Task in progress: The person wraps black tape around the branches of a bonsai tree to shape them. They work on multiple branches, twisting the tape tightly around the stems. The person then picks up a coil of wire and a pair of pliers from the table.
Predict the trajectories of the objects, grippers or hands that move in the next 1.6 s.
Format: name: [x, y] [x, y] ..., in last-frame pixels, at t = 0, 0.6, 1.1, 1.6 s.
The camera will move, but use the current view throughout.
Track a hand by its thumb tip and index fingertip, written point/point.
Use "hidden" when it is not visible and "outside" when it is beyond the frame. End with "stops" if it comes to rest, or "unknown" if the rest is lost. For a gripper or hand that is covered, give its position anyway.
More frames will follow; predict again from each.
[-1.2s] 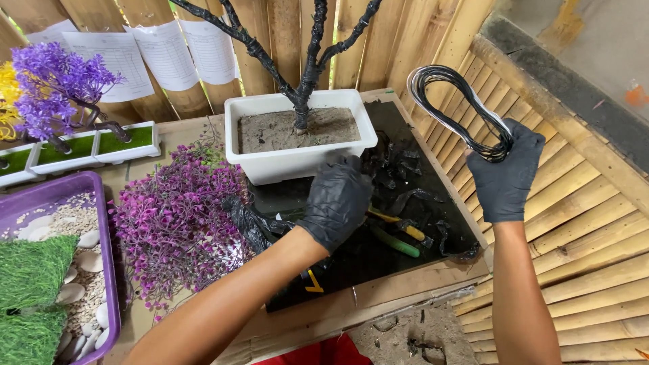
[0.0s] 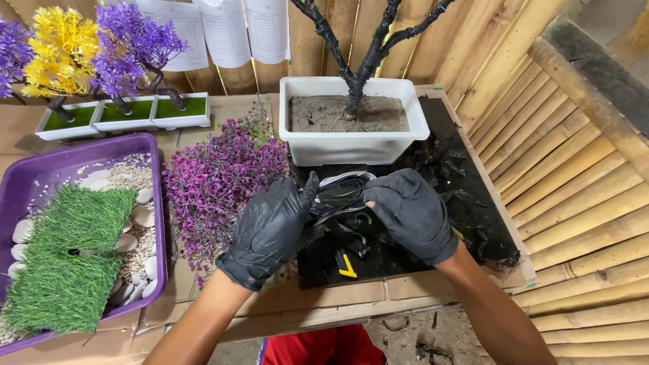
left hand: [322, 222]/[314, 186] [329, 196]/[312, 186] [312, 211]/[315, 176] [321, 207]/[306, 181]
right hand: [368, 202]/[364, 190] [362, 194]/[367, 185] [355, 197]/[357, 184] [358, 193]/[359, 176]

